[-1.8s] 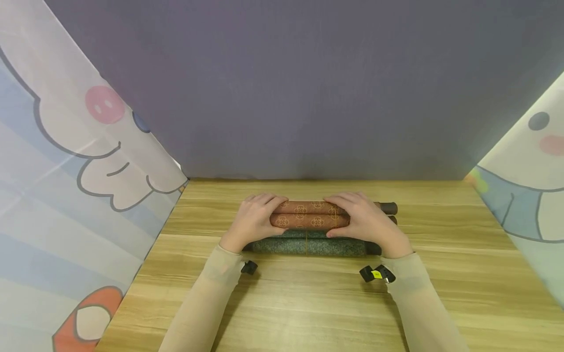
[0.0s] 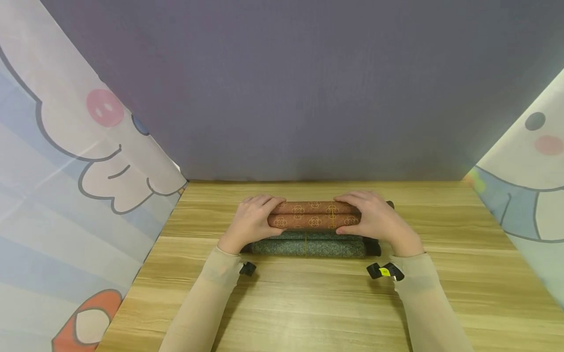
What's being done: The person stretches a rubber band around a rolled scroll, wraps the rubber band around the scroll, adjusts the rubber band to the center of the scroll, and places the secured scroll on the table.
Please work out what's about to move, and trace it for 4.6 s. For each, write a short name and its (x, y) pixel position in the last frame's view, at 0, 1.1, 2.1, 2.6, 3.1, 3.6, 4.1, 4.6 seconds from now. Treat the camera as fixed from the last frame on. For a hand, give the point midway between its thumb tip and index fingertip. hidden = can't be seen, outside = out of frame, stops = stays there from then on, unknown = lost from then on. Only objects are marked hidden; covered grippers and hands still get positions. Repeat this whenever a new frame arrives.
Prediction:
right hand: (338, 218) (333, 219) (323, 222) (329, 220) (335, 219) (333, 221) (331, 221) (328, 220)

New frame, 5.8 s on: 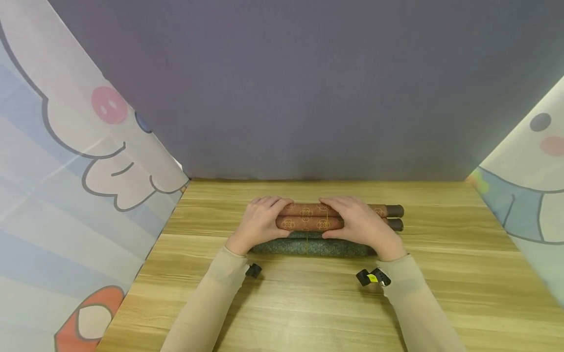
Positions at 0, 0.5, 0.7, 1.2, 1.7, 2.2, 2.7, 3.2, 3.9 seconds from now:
reddish-brown patterned scroll: (326, 217) (322, 215) (320, 214) (322, 215) (325, 215) (331, 219) (327, 218) (320, 215) (309, 209)
yellow rubber band: (327, 217) (324, 215) (323, 214) (324, 215) (326, 215) (326, 220) (322, 217) (317, 215) (306, 209)
left hand: (290, 219) (287, 217) (287, 217) (287, 217) (290, 218) (294, 220) (292, 219) (287, 217) (279, 213)
right hand: (323, 221) (331, 216) (333, 215) (329, 218) (323, 220) (314, 225) (321, 221) (333, 220) (354, 213)

